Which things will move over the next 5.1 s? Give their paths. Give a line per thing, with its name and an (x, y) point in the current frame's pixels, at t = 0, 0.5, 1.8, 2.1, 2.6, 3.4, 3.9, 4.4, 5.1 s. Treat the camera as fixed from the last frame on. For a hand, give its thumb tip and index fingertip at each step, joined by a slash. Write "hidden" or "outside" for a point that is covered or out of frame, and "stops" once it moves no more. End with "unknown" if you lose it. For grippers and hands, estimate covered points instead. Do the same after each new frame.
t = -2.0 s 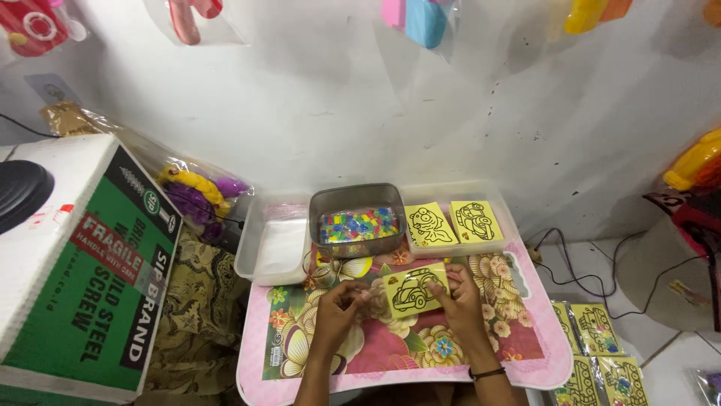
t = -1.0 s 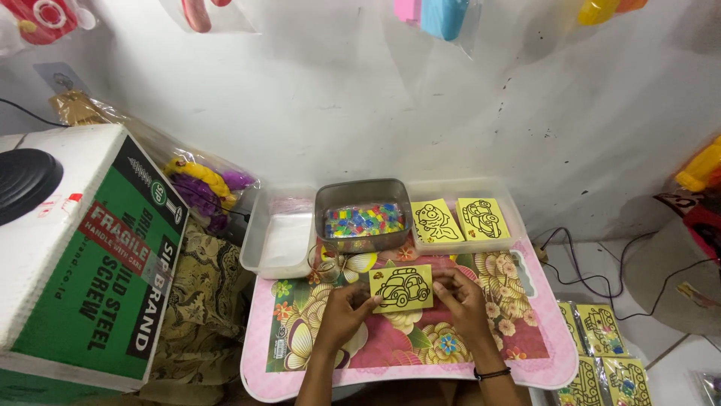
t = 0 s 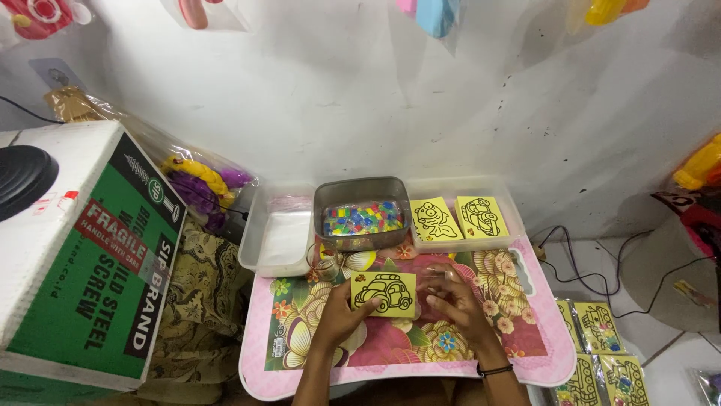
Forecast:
clear plastic sleeve: (406, 291) (405, 287) (402, 289) (399, 284) (398, 281) (398, 280) (394, 282) stops
left hand: (380, 303)/(373, 292) (379, 301)/(374, 292) (370, 289)/(373, 293) stops
right hand: (429, 302)/(419, 293) (425, 298)/(414, 279) (438, 283)/(420, 269) (445, 282)/(436, 260) (434, 287)/(428, 286) (463, 262)/(456, 260) (375, 211)/(364, 210) (370, 235)/(339, 216) (359, 225)/(356, 219)

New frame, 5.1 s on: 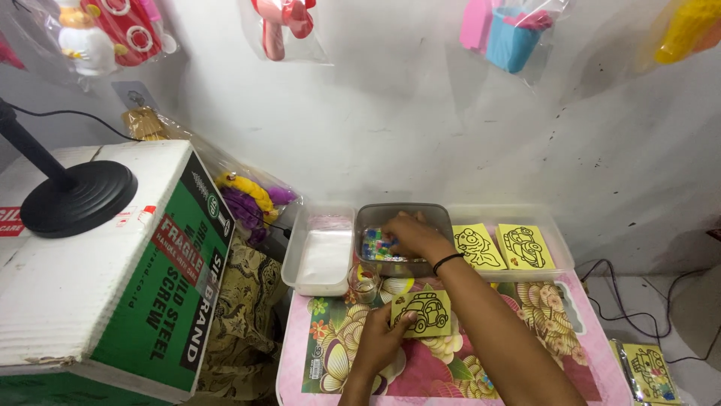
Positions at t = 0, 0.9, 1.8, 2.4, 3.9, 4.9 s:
yellow car picture card: (421, 314) (421, 314) (412, 313) (410, 311) (422, 326) (429, 339)
clear plastic sleeve: (433, 312) (436, 312) (430, 311) (431, 309) (439, 326) (446, 342)
strip of colored sand packets: hidden (410, 241) (507, 280) (487, 296) (450, 309) (441, 321)
left hand: (413, 316)/(414, 315) (414, 315)/(414, 317) (405, 317)/(406, 314) (401, 313)/(403, 312) (414, 329)/(412, 326) (422, 336)/(418, 333)
right hand: (397, 251)/(395, 245) (417, 247)/(417, 240) (520, 287)/(525, 286) (489, 302)/(493, 285) (462, 321)/(471, 300) (453, 339)/(457, 325)

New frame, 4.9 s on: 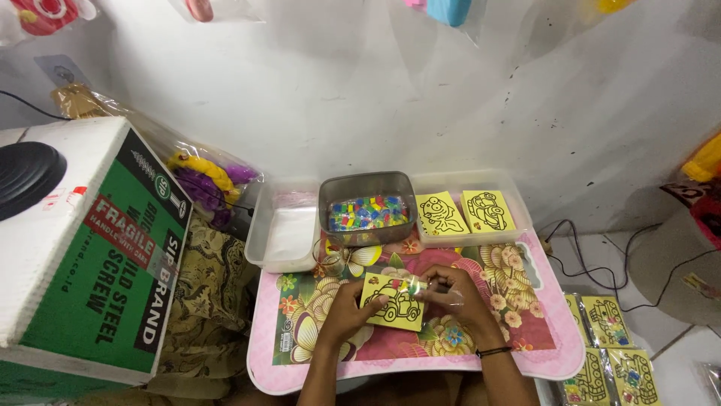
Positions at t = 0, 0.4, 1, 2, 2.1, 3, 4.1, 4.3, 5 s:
clear plastic sleeve: (409, 303) (408, 309) (411, 308) (413, 306) (412, 306) (414, 308) (409, 304) (407, 300) (406, 287)
strip of colored sand packets: (404, 284) (396, 294) (392, 293) (388, 290) (387, 291) (390, 292) (387, 289) (385, 285) (378, 276)
left hand: (385, 300)/(383, 298) (383, 300)/(381, 311) (384, 300)/(380, 310) (389, 301)/(379, 311) (389, 301)/(379, 310) (389, 303)/(382, 308) (379, 290)/(376, 306) (375, 286)/(371, 306) (370, 282)/(372, 296)
right hand: (415, 300)/(419, 287) (415, 300)/(427, 301) (412, 296)/(413, 291) (408, 295)/(413, 292) (409, 297)/(414, 291) (407, 301)/(411, 293) (411, 284)/(418, 291) (413, 295)/(418, 288) (421, 283)/(420, 279)

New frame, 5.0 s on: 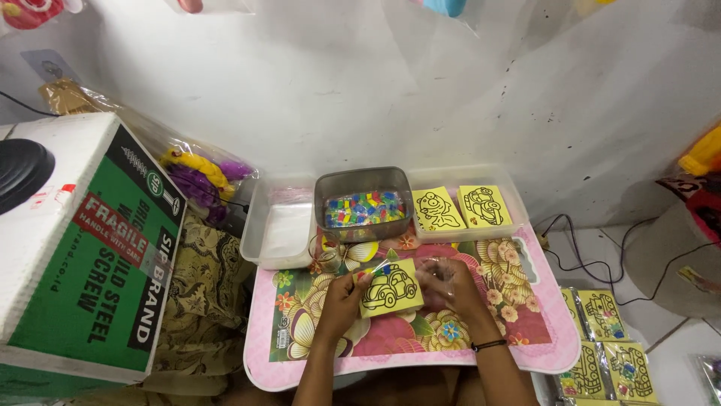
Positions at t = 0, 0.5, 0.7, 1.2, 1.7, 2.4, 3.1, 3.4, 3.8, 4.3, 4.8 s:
yellow car picture card: (390, 288) (382, 281) (383, 279) (383, 274) (392, 272) (399, 269) (398, 269) (400, 270) (402, 270) (381, 280) (382, 283)
clear plastic sleeve: (404, 283) (397, 276) (399, 273) (397, 268) (402, 269) (408, 266) (408, 266) (410, 267) (411, 267) (391, 276) (397, 278)
thin wooden stick: hidden hidden hidden hidden hidden hidden hidden hidden (323, 256) (384, 247) hidden
left hand: (368, 278)/(370, 293) (360, 273)/(369, 275) (358, 273)/(366, 273) (362, 268)/(366, 283) (350, 264)/(347, 281) (315, 300)/(317, 304) (358, 281)/(364, 277) (360, 282)/(367, 274) (360, 280)/(369, 274) (364, 272)/(360, 292) (365, 276)/(365, 295)
right hand: (419, 280)/(418, 275) (430, 268)/(429, 274) (463, 252)/(455, 251) (438, 256)/(441, 246) (324, 264)/(323, 240) (325, 262)/(327, 254) (327, 260)/(327, 257) (329, 260)/(329, 257) (330, 259)/(331, 258) (392, 255)/(391, 250) (482, 263)/(484, 263)

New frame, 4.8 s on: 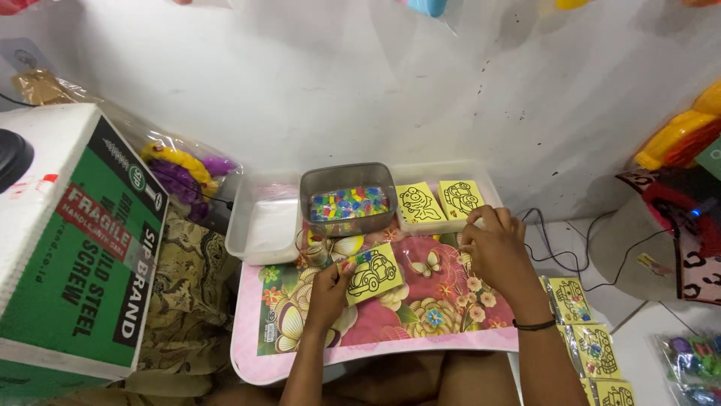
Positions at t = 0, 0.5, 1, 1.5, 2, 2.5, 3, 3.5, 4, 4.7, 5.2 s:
yellow car picture card: (372, 273) (371, 273) (372, 272) (372, 280) (375, 283) (375, 279) (375, 279) (376, 280) (385, 269) (391, 296) (389, 295)
clear plastic sleeve: (386, 267) (385, 267) (386, 267) (387, 277) (389, 279) (390, 274) (390, 275) (389, 276) (394, 262) (391, 286) (389, 287)
strip of colored sand packets: (358, 261) (357, 260) (357, 260) (358, 265) (362, 268) (361, 264) (361, 264) (362, 265) (368, 261) (373, 304) (371, 302)
thin wooden stick: hidden hidden hidden (422, 270) (407, 271) (412, 263) hidden hidden hidden hidden hidden
left hand: (355, 266)/(356, 285) (353, 266)/(356, 285) (355, 264)/(356, 283) (351, 264)/(355, 276) (356, 270)/(356, 284) (354, 264)/(356, 279) (357, 264)/(358, 278) (355, 263)/(357, 276) (360, 270)/(369, 275) (367, 280)/(357, 248) (363, 274)/(366, 259)
right hand: (467, 250)/(469, 250) (465, 256)/(467, 256) (461, 259)/(463, 259) (437, 266)/(437, 262) (394, 281)/(395, 274) (421, 265)/(413, 268) (411, 273)/(399, 277) (421, 257)/(397, 263) (414, 261)/(442, 229) (404, 273)/(402, 250) (402, 272)/(399, 272)

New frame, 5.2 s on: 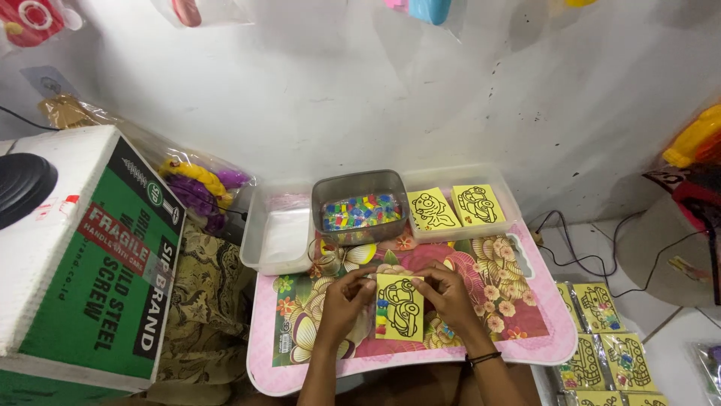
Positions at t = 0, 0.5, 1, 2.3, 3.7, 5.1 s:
yellow car picture card: (400, 307) (404, 306) (406, 303) (407, 304) (405, 300) (394, 293)
left hand: (373, 286)/(377, 270) (370, 283)/(374, 290) (372, 283)/(372, 284) (398, 310)/(398, 266) (398, 295)/(392, 262) (384, 288)/(372, 262)
right hand: (414, 284)/(410, 283) (415, 279)/(415, 284) (418, 276)/(419, 283) (410, 281)/(415, 273) (412, 278)/(416, 271) (401, 283)/(399, 270)

